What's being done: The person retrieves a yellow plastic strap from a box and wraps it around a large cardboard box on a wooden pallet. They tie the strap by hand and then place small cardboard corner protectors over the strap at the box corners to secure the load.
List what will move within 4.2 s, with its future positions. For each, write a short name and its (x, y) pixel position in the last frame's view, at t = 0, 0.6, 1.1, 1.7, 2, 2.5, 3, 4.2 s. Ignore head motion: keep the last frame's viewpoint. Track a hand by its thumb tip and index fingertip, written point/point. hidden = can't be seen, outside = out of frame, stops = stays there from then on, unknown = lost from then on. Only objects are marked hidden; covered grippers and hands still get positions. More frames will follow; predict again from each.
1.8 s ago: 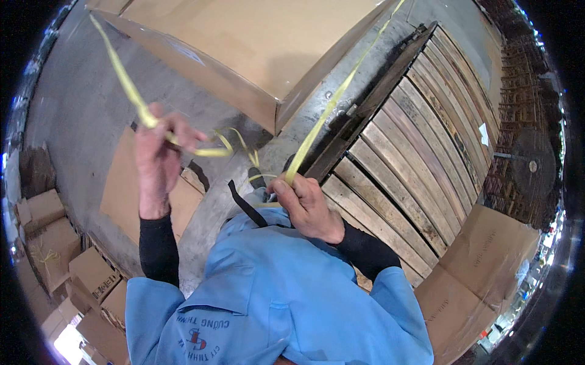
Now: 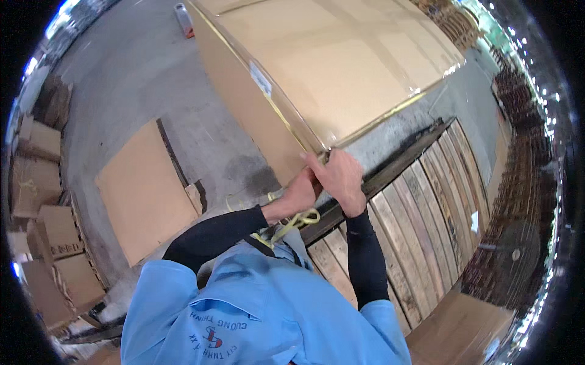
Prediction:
yellow plastic strap: (320, 161) (321, 156) (316, 158) (311, 157) (314, 155) (364, 90) (366, 40) (352, 52)
left hand: (313, 181)/(317, 170) (333, 204)/(338, 199) (296, 163)/(320, 165) (305, 151)/(310, 161) (306, 156)/(317, 161) (354, 79)/(345, 84) (357, 30)/(352, 33) (343, 38)/(344, 42)
right hand: (306, 158)/(330, 168) (314, 151)/(330, 164) (311, 157)/(320, 169) (306, 165)/(315, 172) (312, 163)/(322, 170) (367, 103)/(382, 113) (397, 71)/(395, 62) (437, 70)/(434, 64)

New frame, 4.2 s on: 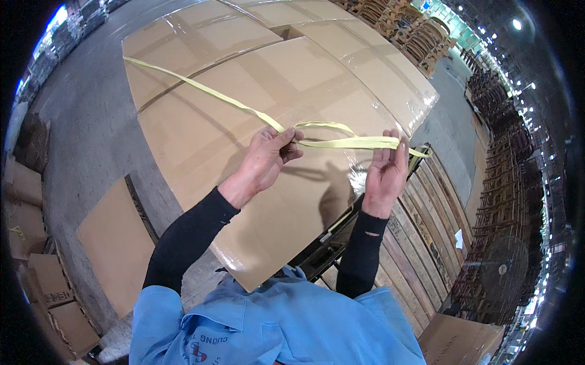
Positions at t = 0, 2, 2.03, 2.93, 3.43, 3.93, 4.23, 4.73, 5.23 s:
yellow plastic strap: (302, 142) (255, 120) (256, 122) (255, 132) (262, 127) (260, 122) (255, 131) (246, 147) (246, 145)
left hand: (289, 128)/(291, 133) (250, 125)/(247, 119) (249, 124)/(247, 119) (249, 129)/(246, 125) (255, 133)/(247, 135) (254, 138)/(238, 140) (247, 137)/(239, 135) (234, 149)/(237, 138) (224, 148)/(220, 143)
right hand: (404, 147)/(401, 135) (273, 114)/(268, 113) (272, 117)/(267, 114) (268, 124)/(268, 115) (257, 144)/(256, 143) (259, 135)/(250, 132) (260, 137)/(253, 142) (249, 159)/(251, 170) (269, 148)/(271, 171)

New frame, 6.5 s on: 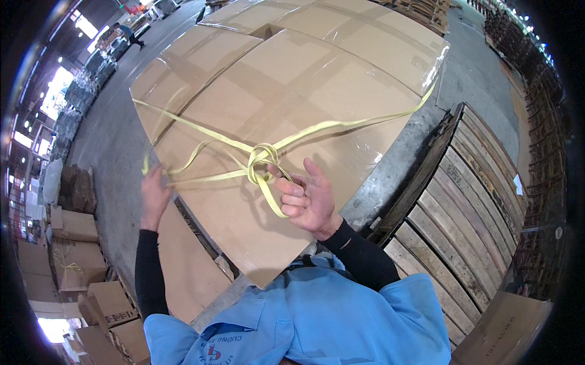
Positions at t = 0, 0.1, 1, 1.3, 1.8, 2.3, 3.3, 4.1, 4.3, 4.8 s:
yellow plastic strap: (261, 157) (261, 158) (264, 182) (248, 208) (247, 225) (244, 258) (233, 271) (217, 211) (263, 178) (272, 163)
left hand: (174, 188)/(165, 171) (160, 212)/(151, 193) (264, 198)/(269, 189) (254, 203)/(255, 198) (257, 228)/(255, 223) (247, 247)/(244, 241) (245, 252)/(232, 242) (222, 230)/(210, 229) (259, 194)/(252, 191) (276, 161)/(268, 162)
right hand: (305, 159)/(273, 167) (303, 161)/(271, 169) (274, 204)/(274, 214) (251, 248)/(260, 257) (237, 285)/(242, 291) (244, 307)/(248, 311) (229, 315)/(228, 314) (420, 124)/(416, 123) (473, 115)/(471, 113) (498, 102)/(491, 92)

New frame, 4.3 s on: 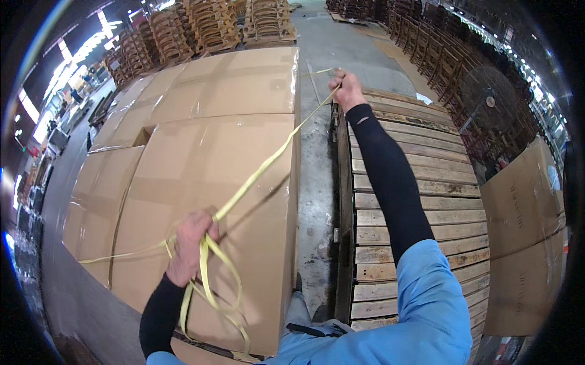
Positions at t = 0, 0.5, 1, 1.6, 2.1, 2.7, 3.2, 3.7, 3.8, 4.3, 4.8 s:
yellow plastic strap: (210, 224) (207, 205) (231, 340) (240, 315) (241, 332) (245, 351) (250, 362) outside outside (240, 348) (246, 352)
left hand: (214, 234)/(206, 234) (211, 200)/(205, 204) (233, 335)/(223, 336) (240, 323)/(234, 322) (265, 360)/(248, 347) outside/(248, 353) outside/(248, 362) outside outside outside outside
right hand: (339, 70)/(336, 70) (346, 42)/(338, 41) (288, 170)/(287, 156) outside/(276, 353) outside outside outside outside outside (270, 342)/(274, 324) (298, 364)/(302, 345)

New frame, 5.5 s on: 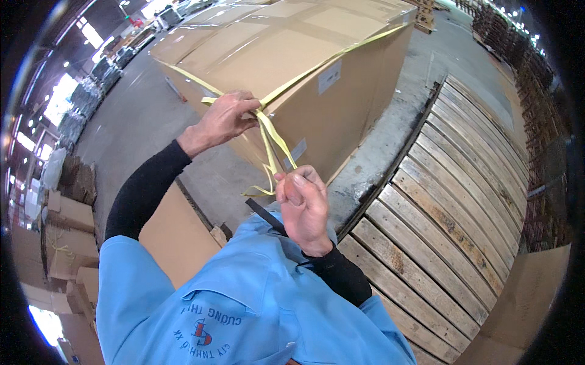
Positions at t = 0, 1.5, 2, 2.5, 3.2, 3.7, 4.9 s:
yellow plastic strap: (259, 110) (251, 125) (252, 146) (261, 167) (225, 191) stops
left hand: (254, 123)/(255, 110) (249, 151)/(248, 143) (249, 166)/(247, 159) (221, 166)/(220, 153) (179, 88)/(175, 82) (172, 80)/(178, 79) (187, 78)/(187, 78)
right hand: (299, 175)/(292, 177) (272, 224)/(273, 232) (269, 228)/(270, 238) (290, 228)/(283, 232) (334, 165)/(349, 160) (327, 99)/(344, 108) (303, 39)/(321, 29)

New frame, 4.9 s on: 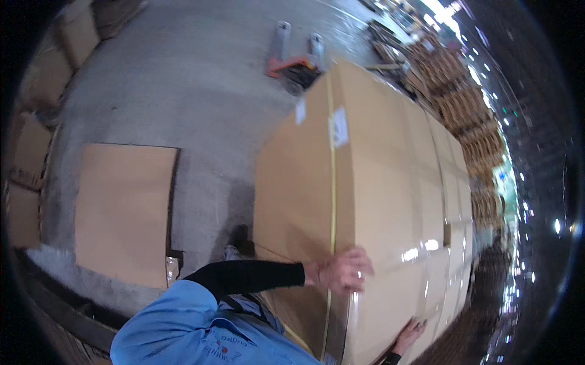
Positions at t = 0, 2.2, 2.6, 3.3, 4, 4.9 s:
left hand: (359, 291)/(357, 283) outside unknown
right hand: (416, 320)/(426, 321) (120, 46)/(124, 47) (103, 62)/(106, 61) (29, 144)/(30, 143) unknown

